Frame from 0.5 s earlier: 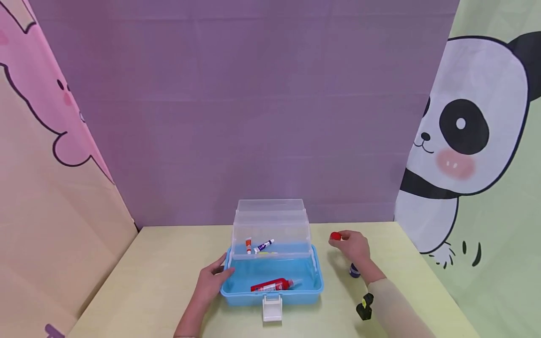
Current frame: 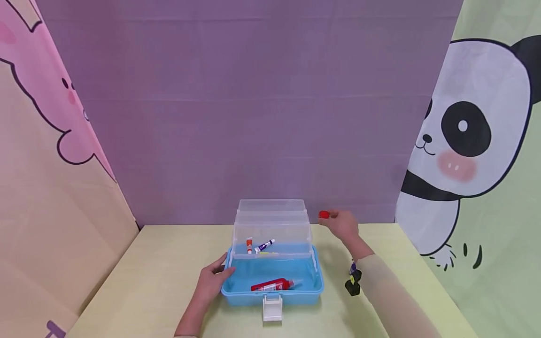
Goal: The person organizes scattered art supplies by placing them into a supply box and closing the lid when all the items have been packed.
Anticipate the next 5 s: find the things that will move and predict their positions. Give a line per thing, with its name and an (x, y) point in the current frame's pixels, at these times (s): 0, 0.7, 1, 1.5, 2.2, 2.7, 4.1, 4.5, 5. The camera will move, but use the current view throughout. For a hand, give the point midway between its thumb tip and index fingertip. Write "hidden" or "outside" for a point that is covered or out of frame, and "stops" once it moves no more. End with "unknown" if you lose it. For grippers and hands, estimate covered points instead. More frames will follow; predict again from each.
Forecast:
red paint pot: (325, 216) (304, 207) (303, 208) (291, 217) (288, 220) hidden (301, 218) stops
right hand: (315, 216) (295, 209) (294, 209) (294, 208) (278, 213) (281, 218) (306, 217) (326, 231) (341, 251)

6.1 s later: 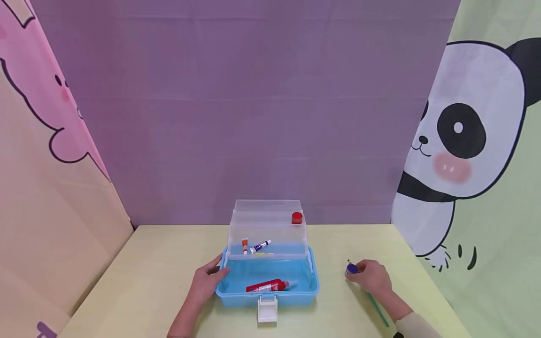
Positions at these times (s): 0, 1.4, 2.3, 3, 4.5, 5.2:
purple paint pot: (352, 269) (321, 229) (286, 211) (285, 210) (280, 220) (280, 220)
right hand: (342, 271) (313, 229) (279, 212) (277, 211) (307, 218) (331, 239)

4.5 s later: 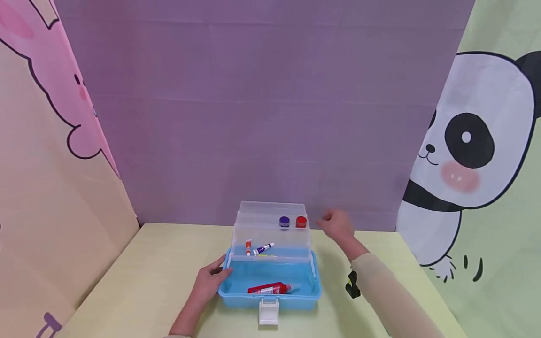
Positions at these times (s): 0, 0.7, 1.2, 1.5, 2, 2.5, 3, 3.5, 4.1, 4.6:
green paintbrush: (369, 298) (369, 298) (369, 298) (369, 298) (369, 298) (367, 297) (365, 296) (361, 276) (336, 230) (304, 211)
right hand: (311, 221) (334, 244) (355, 272) (359, 287) (365, 307) unknown

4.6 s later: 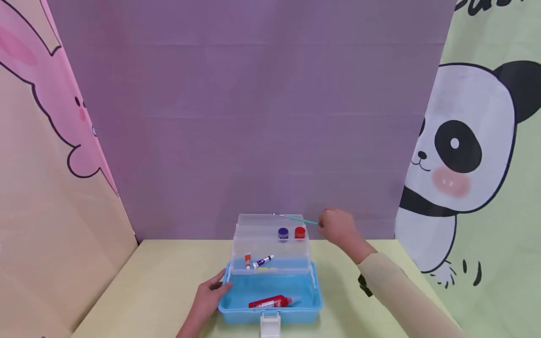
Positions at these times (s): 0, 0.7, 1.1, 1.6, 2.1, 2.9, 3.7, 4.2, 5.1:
green paintbrush: (302, 221) (279, 215) (271, 213) (270, 216) (267, 223) stops
blue supply box with clear lid: (270, 280) (270, 280) (270, 280) (270, 280) (270, 280) (270, 280) (270, 280) (271, 277) (269, 262)
left hand: (223, 271) (222, 272) (222, 272) (222, 272) (223, 272) (216, 266) (217, 241) (222, 238) (221, 222)
right hand: (314, 226) (291, 220) (281, 218) (280, 220) (283, 220) (302, 229) (297, 241) (298, 243) unknown

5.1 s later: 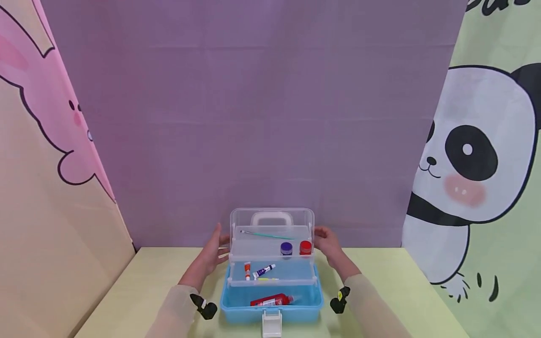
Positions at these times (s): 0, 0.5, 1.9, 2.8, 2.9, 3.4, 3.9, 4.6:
blue supply box with clear lid: (272, 272) (272, 273) (272, 282) stops
left hand: (221, 229) (219, 232) (228, 260) (227, 278) stops

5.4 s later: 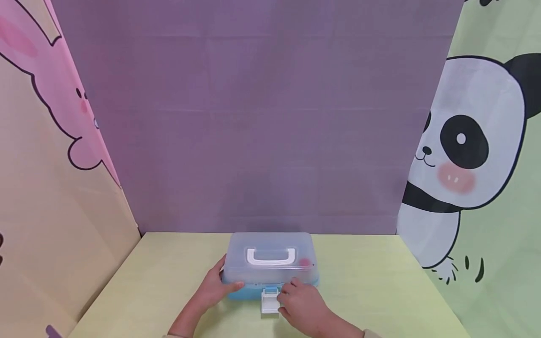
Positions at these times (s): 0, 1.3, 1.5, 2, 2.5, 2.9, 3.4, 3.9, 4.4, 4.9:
right hand: (275, 302) (262, 306) (264, 300) (266, 285) (267, 282) (267, 285) stops

